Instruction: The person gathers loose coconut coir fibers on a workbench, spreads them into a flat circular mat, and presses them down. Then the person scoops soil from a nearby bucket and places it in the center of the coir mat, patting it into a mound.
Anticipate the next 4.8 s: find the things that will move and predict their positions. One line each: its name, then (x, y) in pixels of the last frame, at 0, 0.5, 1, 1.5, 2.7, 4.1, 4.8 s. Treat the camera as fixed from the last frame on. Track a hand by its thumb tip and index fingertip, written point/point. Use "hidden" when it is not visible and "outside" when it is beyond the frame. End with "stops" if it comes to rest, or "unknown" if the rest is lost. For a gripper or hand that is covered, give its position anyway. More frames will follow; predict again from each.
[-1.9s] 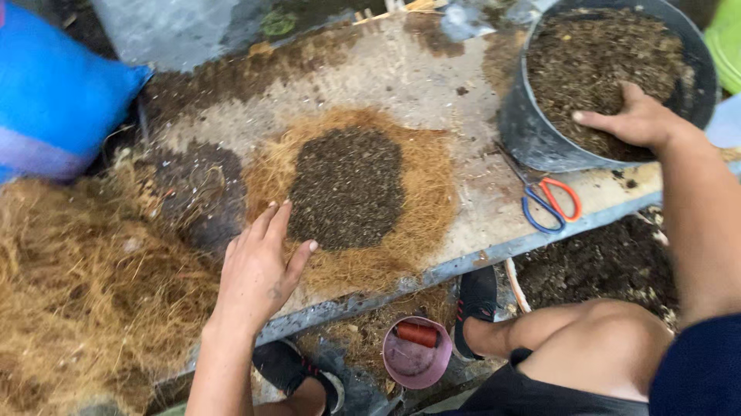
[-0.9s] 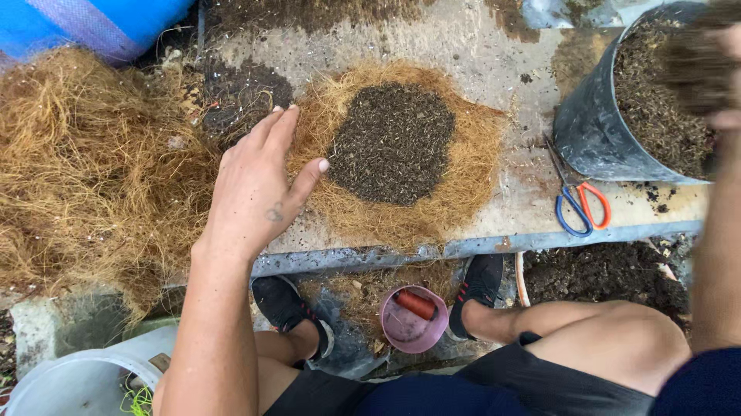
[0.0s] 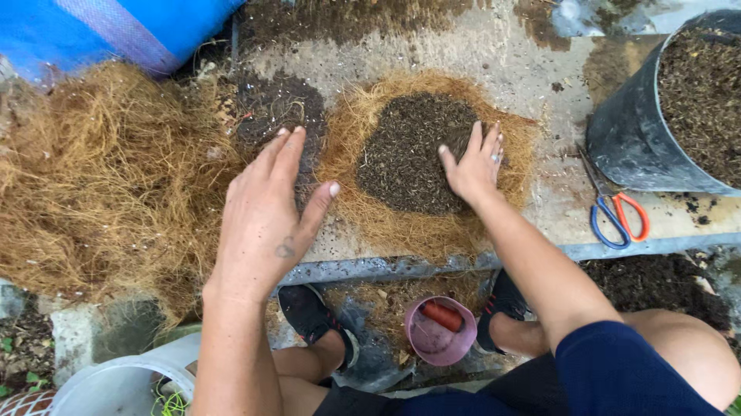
left hand: (333, 187)/(292, 127) (338, 188)/(300, 132) (338, 190)/(302, 136) (329, 197)/(294, 141) (344, 196)/(312, 136) (348, 195)/(313, 134) (353, 196)/(318, 135)
right hand: (439, 153)/(480, 122) (396, 144)/(407, 114) (381, 122)/(408, 95) (375, 170)/(384, 134) (450, 161)/(471, 128) (431, 162)/(442, 125) (381, 225)/(371, 187)

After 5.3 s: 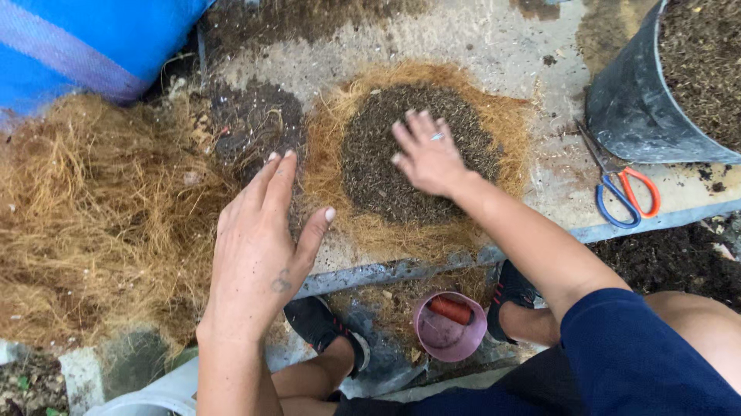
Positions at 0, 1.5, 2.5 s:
left hand: (326, 212)/(282, 152) (335, 213)/(295, 154) (344, 214)/(304, 152)
right hand: (393, 157)/(396, 123) (421, 145)/(439, 99) (417, 201)/(422, 148)

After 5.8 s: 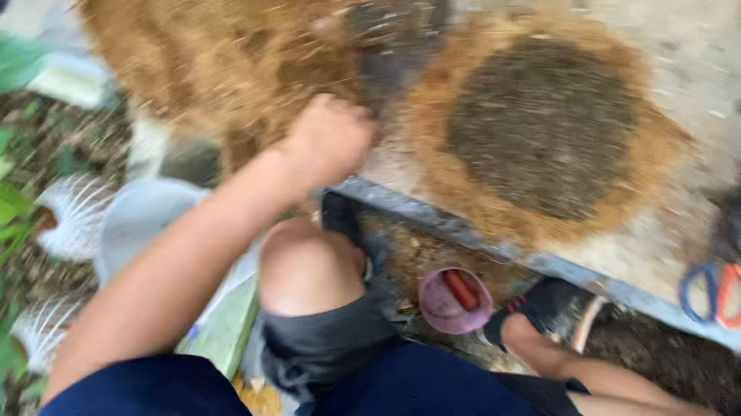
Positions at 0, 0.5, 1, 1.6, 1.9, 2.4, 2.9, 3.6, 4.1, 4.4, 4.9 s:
handful of dark soil: hidden hidden outside (588, 141) hidden hidden hidden hidden hidden hidden hidden
left hand: (348, 152)/(356, 144) (223, 175)/(225, 170) (452, 141)/(453, 52) (419, 161)/(419, 101) (417, 167)/(419, 106) (426, 174)/(431, 111) (432, 174)/(437, 111) (424, 176)/(429, 110) (429, 174)/(433, 104) (429, 177)/(432, 108) (434, 178)/(441, 109)

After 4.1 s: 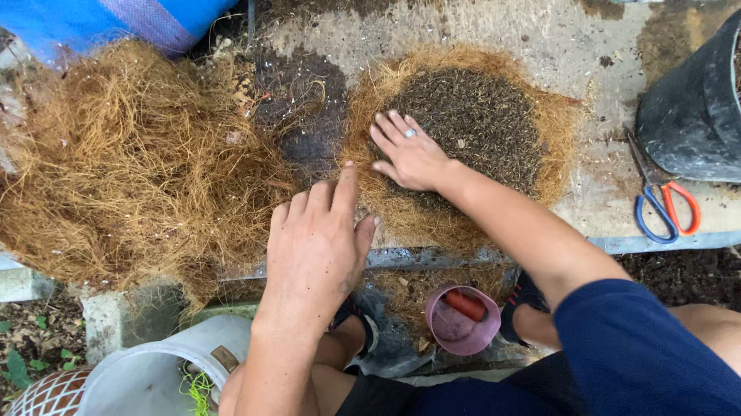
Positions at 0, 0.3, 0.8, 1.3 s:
right hand: (374, 165)/(372, 127) (430, 210)/(410, 180) (407, 201)/(399, 166) (496, 187)/(489, 156)

